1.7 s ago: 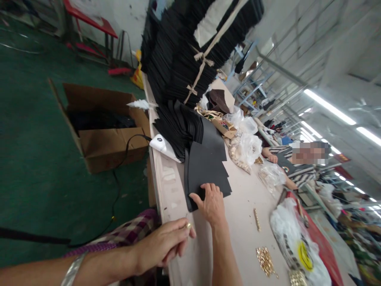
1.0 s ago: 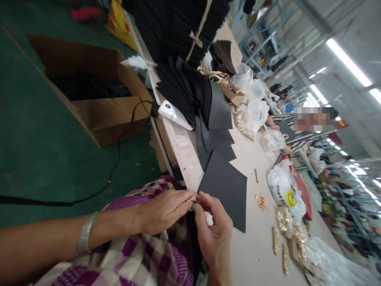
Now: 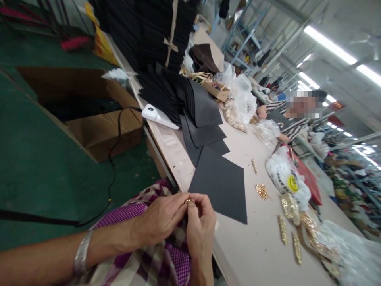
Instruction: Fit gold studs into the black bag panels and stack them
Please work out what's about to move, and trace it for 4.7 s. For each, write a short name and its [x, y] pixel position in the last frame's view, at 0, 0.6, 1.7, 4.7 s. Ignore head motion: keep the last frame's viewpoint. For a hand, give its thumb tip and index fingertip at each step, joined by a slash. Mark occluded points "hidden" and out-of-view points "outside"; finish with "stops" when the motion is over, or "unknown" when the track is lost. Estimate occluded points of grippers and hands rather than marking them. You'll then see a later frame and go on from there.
black bag panel: [219, 183] [212, 197] [214, 199] [215, 202]
bunch of gold studs: [188, 201] [168, 189] [188, 189] [211, 227]
left hand: [186, 207]/[195, 207] [182, 195]/[181, 193] [202, 194]/[195, 197] [205, 216]/[220, 216]
right hand: [192, 203]/[187, 201] [202, 197]/[198, 198] [209, 192]/[208, 195] [250, 183]/[256, 179]

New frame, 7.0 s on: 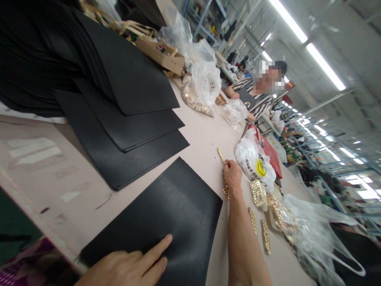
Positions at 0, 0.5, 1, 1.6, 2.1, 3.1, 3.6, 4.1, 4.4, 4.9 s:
black bag panel: hidden hidden [163, 231] [151, 259] [146, 259] [151, 239] [156, 256] outside outside hidden
bunch of gold studs: hidden hidden outside outside outside outside outside outside outside [133, 280]
small gold stud: hidden hidden hidden [180, 241] [167, 245] [168, 243] [170, 240] outside outside hidden
right hand: [227, 165]/[225, 161] [225, 162]/[224, 159] [228, 165]/[229, 164] [176, 250]/[183, 228] [168, 247]/[168, 240] [168, 245]/[171, 229] [186, 233]/[192, 219] outside outside outside

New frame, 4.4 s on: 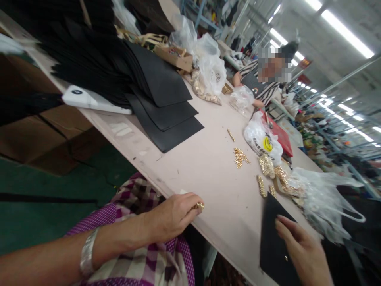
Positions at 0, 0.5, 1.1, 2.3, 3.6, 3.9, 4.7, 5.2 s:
black bag panel: [170, 133] [170, 133] [170, 129] [160, 170] [178, 188] [178, 186] [188, 188] [194, 189]
bunch of gold studs: [199, 206] [184, 191] [125, 162] [116, 191] hidden hidden hidden [184, 209]
left hand: [200, 209]/[203, 213] [179, 197]/[186, 200] [141, 158]/[146, 158] [115, 187]/[126, 175] [165, 186]/[159, 196] [165, 186]/[159, 198] unknown
right hand: [277, 228]/[277, 223] [187, 194]/[183, 195] [169, 134]/[166, 136] [188, 180]/[188, 180] [175, 185]/[177, 186] [173, 184]/[177, 186] unknown

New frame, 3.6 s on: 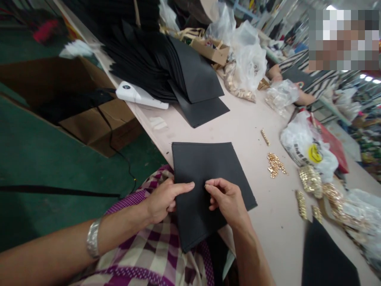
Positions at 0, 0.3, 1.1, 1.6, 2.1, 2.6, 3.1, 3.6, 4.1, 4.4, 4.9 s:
black bag panel: [208, 189] [209, 186] [217, 190] [222, 192] [220, 195] [225, 192] [225, 191] [223, 189] [227, 189] [249, 208] outside
bunch of gold studs: hidden hidden hidden [210, 211] [211, 216] [214, 218] [213, 219] [213, 219] [213, 225] [219, 240] [231, 224]
small gold stud: hidden hidden hidden hidden hidden [235, 193] [223, 197] [222, 197] [225, 198] [247, 217] outside

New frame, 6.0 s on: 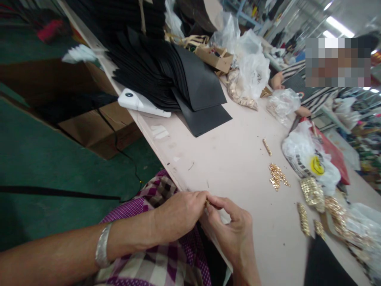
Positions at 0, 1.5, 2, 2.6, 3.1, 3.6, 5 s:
black bag panel: [204, 118] [204, 116] [200, 127] [199, 146] [209, 161] [212, 200] [256, 184]
bunch of gold studs: [207, 203] [204, 133] [198, 146] [179, 156] [191, 187] [185, 172] [217, 195]
left hand: [201, 208]/[209, 206] [204, 143]/[205, 138] [199, 156]/[196, 150] [169, 166]/[181, 157] [199, 190]/[202, 193] [209, 178]/[201, 178] [224, 200]/[249, 185]
right hand: [211, 208]/[206, 200] [226, 184]/[223, 183] unknown

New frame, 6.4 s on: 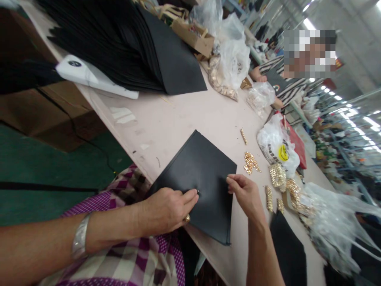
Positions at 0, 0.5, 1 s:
small gold stud: [227, 180] [197, 191] [196, 191]
right hand: [229, 178]/[227, 179] [201, 191]/[198, 194] [198, 192]/[200, 194]

